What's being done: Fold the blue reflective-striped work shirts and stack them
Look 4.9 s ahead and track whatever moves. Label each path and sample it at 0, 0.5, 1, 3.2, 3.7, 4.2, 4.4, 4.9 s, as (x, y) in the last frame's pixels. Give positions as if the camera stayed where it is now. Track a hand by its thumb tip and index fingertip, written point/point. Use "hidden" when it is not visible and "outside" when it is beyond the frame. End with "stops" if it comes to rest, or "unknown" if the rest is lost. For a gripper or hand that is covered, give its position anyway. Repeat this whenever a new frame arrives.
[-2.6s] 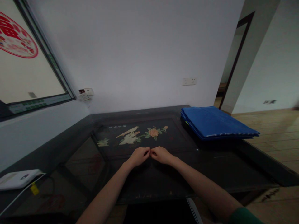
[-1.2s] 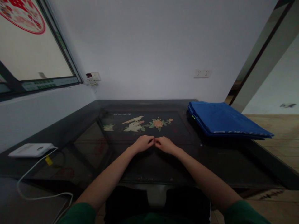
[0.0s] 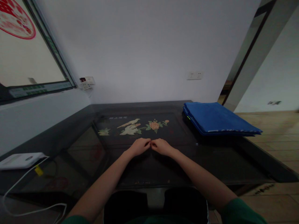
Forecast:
light blue striped work shirt with Chinese lettering: (218, 118) (218, 118) (218, 118) (138, 110) (151, 121) (152, 157) (151, 160) (152, 128)
left hand: (150, 144)/(149, 147) (150, 144)/(149, 147) (150, 144)/(149, 147) (138, 131)/(136, 121) (106, 117)/(108, 118) (113, 134)/(114, 133) (132, 143)/(136, 135) (123, 103)/(122, 106)
right hand: (152, 146)/(152, 149) (152, 146)/(152, 149) (152, 146)/(152, 149) (168, 66)/(173, 77) (183, 82)/(190, 88) (180, 135)/(185, 134) (168, 144)/(167, 138) (161, 100)/(164, 103)

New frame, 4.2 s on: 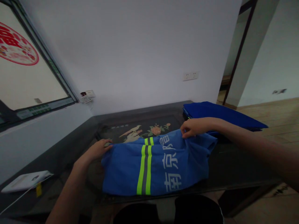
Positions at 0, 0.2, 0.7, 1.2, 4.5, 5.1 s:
light blue striped work shirt with Chinese lettering: (154, 165) (153, 167) (149, 134) (137, 134) (90, 136) (94, 135)
left hand: (114, 145)/(115, 143) (134, 152)/(137, 143) (120, 112)/(120, 115) (115, 79)/(116, 85) (105, 144)/(103, 139) (105, 144)/(102, 139)
right hand: (180, 138)/(186, 137) (170, 149)/(168, 142) (156, 106)/(159, 108) (150, 102)/(155, 101) unknown

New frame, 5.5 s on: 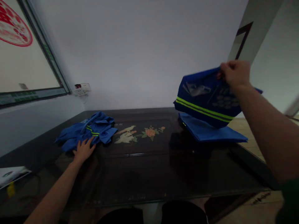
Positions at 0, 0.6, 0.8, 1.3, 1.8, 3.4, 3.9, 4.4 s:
dark blue striped Anji work shirt: (213, 96) (162, 145) (169, 163) (168, 163) (147, 77) (136, 143) (119, 143) (30, 75)
left hand: (95, 142)/(93, 136) (153, 150)/(148, 132) (165, 169)/(164, 154) (145, 159)/(144, 163) outside unknown
right hand: (222, 64)/(217, 72) (164, 78)/(170, 90) (160, 99)/(167, 110) (180, 104)/(192, 113) unknown

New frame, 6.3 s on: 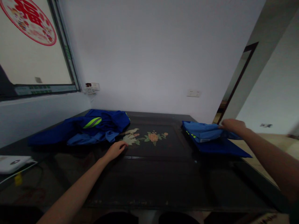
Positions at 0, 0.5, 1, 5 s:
light blue work shirt with worn reflective stripe: (208, 131) (206, 123) (196, 173) (92, 127)
left hand: (125, 146)/(128, 147) (154, 141)/(158, 137) (160, 164)/(160, 171) (102, 136)/(95, 128)
right hand: (219, 130)/(224, 129) (209, 71)/(208, 85) (184, 114)/(193, 122) unknown

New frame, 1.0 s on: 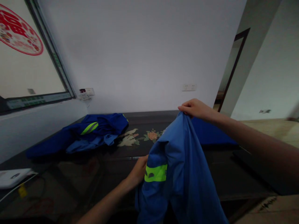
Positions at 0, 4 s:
light blue work shirt with worn reflective stripe: (178, 168) (88, 133)
left hand: (157, 161)/(159, 168) (100, 141)/(93, 133)

